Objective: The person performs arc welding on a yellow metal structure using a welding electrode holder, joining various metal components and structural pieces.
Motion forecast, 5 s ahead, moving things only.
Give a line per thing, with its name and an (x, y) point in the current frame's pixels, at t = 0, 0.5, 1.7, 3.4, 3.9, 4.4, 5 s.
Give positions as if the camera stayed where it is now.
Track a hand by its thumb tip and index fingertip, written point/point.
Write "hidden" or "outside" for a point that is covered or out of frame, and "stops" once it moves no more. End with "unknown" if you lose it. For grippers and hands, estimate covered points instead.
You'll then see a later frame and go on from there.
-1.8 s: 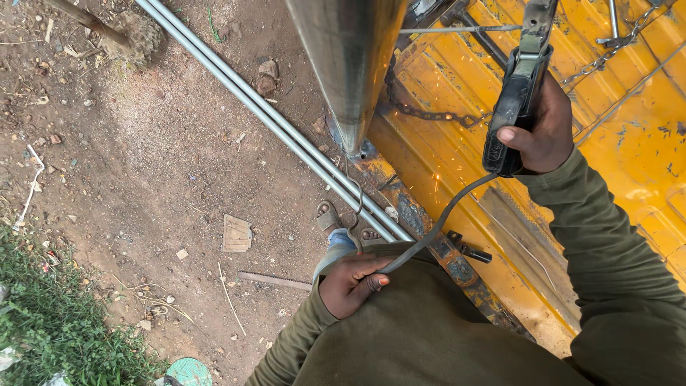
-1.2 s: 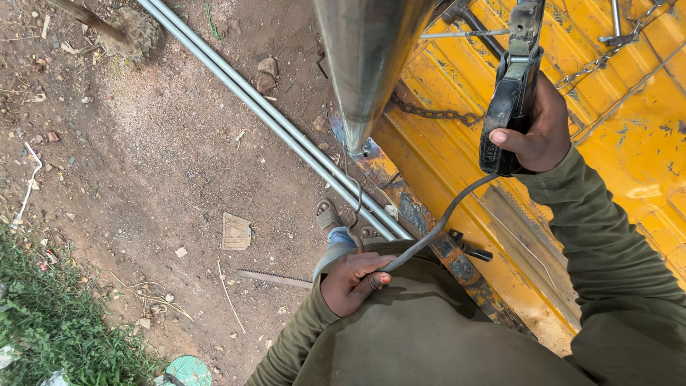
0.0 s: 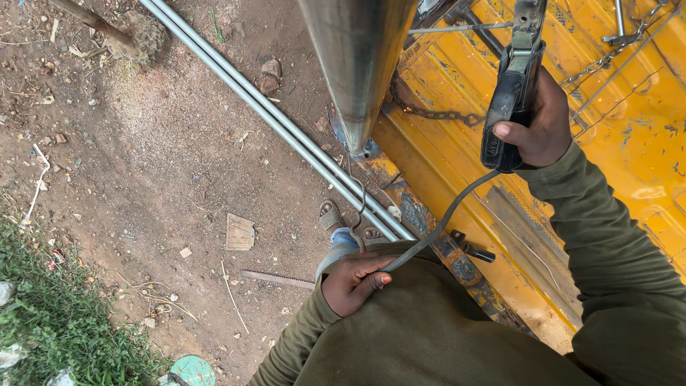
grey welding cable: (439, 226) (440, 226) (439, 227) (439, 216) (434, 208) (438, 213) (432, 228)
left hand: (390, 278)/(400, 258) (389, 277)/(400, 259) (391, 280)/(402, 259) (381, 271)/(390, 251) (377, 271)/(387, 250) (381, 275)/(390, 255) (384, 280)/(392, 263)

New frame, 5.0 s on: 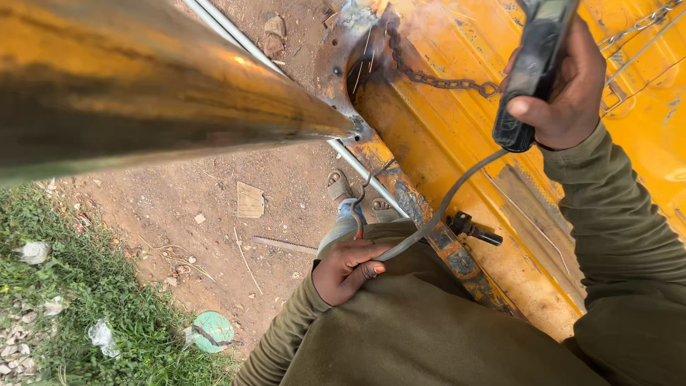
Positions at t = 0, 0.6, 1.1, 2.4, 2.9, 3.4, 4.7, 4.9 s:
black welding electrode holder: (536, 62) (530, 62) (526, 60) (522, 58) (566, 61) (447, 139) (429, 151) (432, 146)
left hand: (384, 269)/(393, 251) (386, 271)/(395, 251) (386, 269)/(397, 251) (384, 268)/(397, 247) (385, 267)/(395, 247) (390, 262)/(402, 240) (386, 263)/(400, 250) (386, 260)/(399, 244)
right hand: (512, 103)/(528, 32) (511, 108)/(525, 36) (507, 107)/(521, 26) (501, 101)/(515, 29) (619, 66)/(566, 33) (455, 154)/(471, 110) (439, 165)/(450, 124) (439, 163)/(452, 121)

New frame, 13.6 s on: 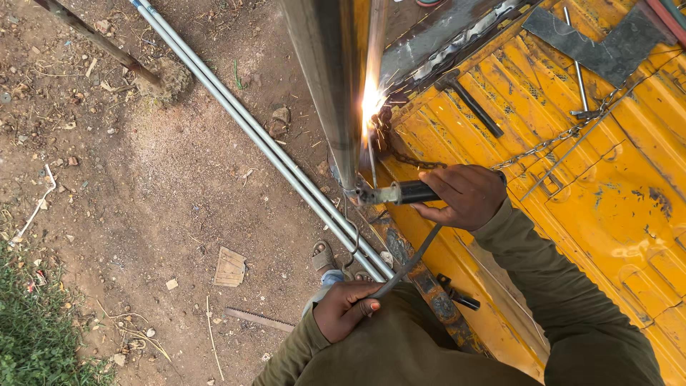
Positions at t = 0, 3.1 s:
black welding electrode holder: (409, 192) (408, 171)
left hand: (379, 304)/(388, 292) (365, 296)/(375, 277)
right hand: (416, 203)/(425, 174) (419, 180)/(430, 167)

